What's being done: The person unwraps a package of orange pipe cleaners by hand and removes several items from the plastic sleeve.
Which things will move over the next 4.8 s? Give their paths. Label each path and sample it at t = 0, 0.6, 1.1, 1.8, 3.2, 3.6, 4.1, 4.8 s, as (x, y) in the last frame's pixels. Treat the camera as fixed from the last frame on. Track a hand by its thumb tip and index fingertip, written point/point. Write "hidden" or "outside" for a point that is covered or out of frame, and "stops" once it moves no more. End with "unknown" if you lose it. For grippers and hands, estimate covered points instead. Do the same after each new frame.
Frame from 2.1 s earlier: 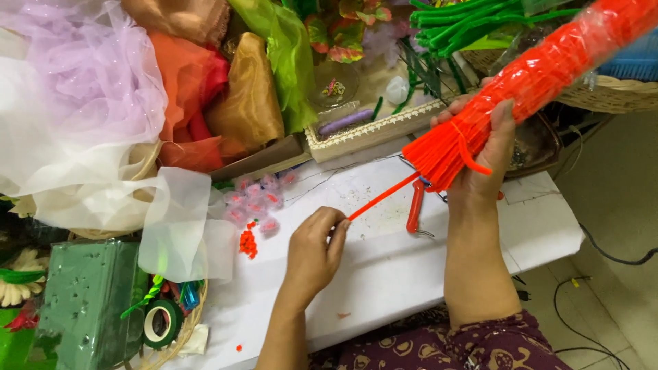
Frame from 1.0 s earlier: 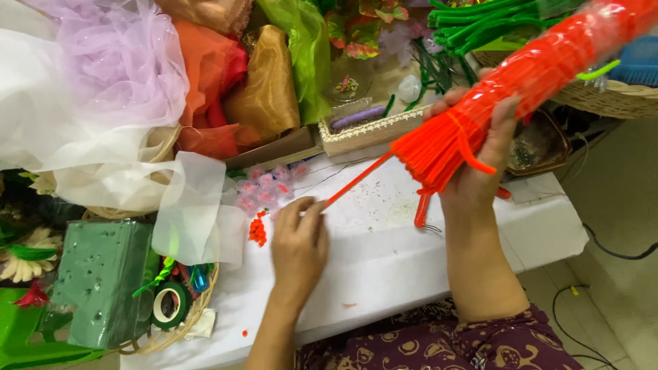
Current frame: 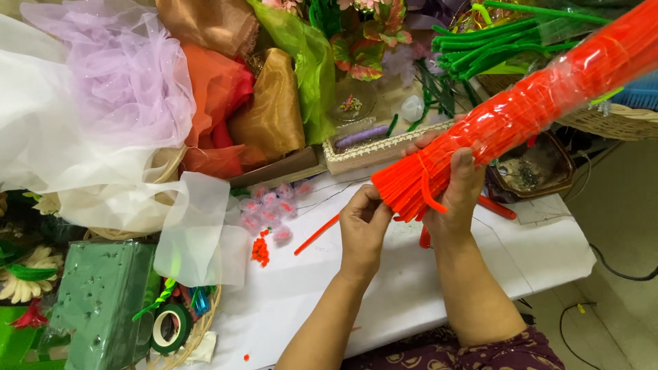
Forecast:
bundle of orange pipe cleaners in plastic sleeve: (516, 113) (510, 114) (521, 105) (557, 116) (523, 107) (515, 109) (516, 104) (508, 104)
orange pipe cleaner: hidden hidden hidden (413, 198) (366, 206) stops
left hand: (397, 198)/(398, 200) (385, 205)/(388, 199) (388, 205)/(388, 213) (360, 230)/(367, 230) (381, 212)/(392, 206) (399, 199)/(398, 196) (379, 199)/(380, 202) (375, 196)/(372, 185)
right hand: (473, 151)/(455, 118) (449, 164)/(444, 125) (457, 156)/(444, 132) (497, 137)/(469, 130) (482, 150)/(459, 124) (465, 149)/(444, 125) (433, 159)/(433, 131) (419, 165)/(419, 136)

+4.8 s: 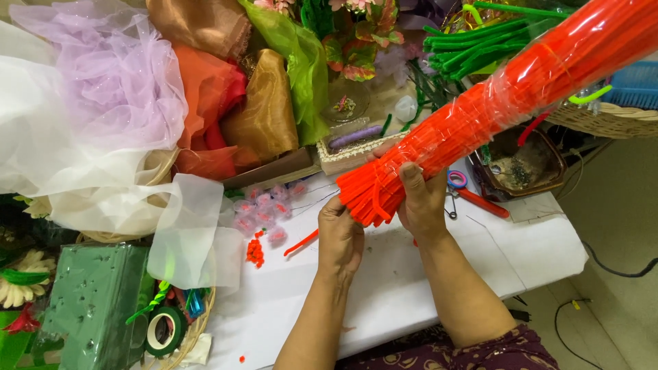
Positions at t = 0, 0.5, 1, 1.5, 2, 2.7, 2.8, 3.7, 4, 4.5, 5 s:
bundle of orange pipe cleaners in plastic sleeve: (496, 101) (507, 100) (560, 112) (606, 83) (597, 29) (556, 24) (555, 26) (534, 54) (534, 54) hidden hidden
orange pipe cleaner: hidden hidden (393, 198) (299, 183) (333, 180) (342, 183) (344, 184) (333, 206) (340, 206) (329, 208) (332, 218)
blue and pink scissors: (454, 180) (454, 180) (454, 180) (454, 180) (454, 180) (454, 180) (454, 180) (454, 180) (454, 180) (454, 180) (426, 181)
left hand: (366, 194)/(364, 183) (371, 196)/(369, 183) (339, 222)/(345, 230) (248, 239)/(255, 239) (270, 233)/(277, 234) (284, 234)/(289, 233) (283, 234)/(290, 234) (283, 233)/(286, 234) (265, 237)/(268, 236) (270, 234)/(263, 228) (272, 231)/(275, 225)
right hand: (408, 162)/(409, 134) (418, 160)/(414, 137) (534, 133)/(512, 104) (656, 72)/(597, 61) outside outside outside (381, 180)/(378, 172) (417, 156)/(415, 158) (427, 190)/(435, 172) (421, 194)/(434, 174)

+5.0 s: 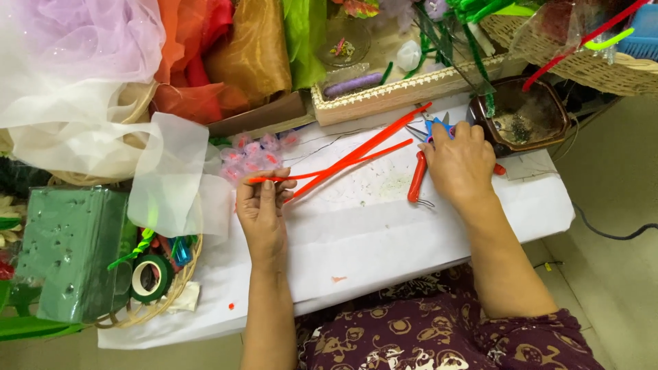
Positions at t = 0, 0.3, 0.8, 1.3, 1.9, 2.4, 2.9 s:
orange pipe cleaner: (331, 170) (332, 163) (314, 163) (315, 166) (332, 162) (341, 167) (340, 163)
blue and pink scissors: (436, 128) (434, 135) (432, 136) (454, 131) (443, 141) (420, 158) (435, 149)
left hand: (268, 181)/(270, 175) (274, 179)/(276, 169) (248, 182)/(251, 175) (253, 182)/(255, 176) (276, 181)/(278, 174) (311, 187)/(299, 186) (302, 186)/(291, 177)
right hand: (423, 151)/(437, 131) (422, 148)/(445, 135) (424, 159)/(441, 138) (445, 160)/(466, 139) (438, 168)/(455, 153) (407, 190)/(412, 168) (411, 188)/(424, 165)

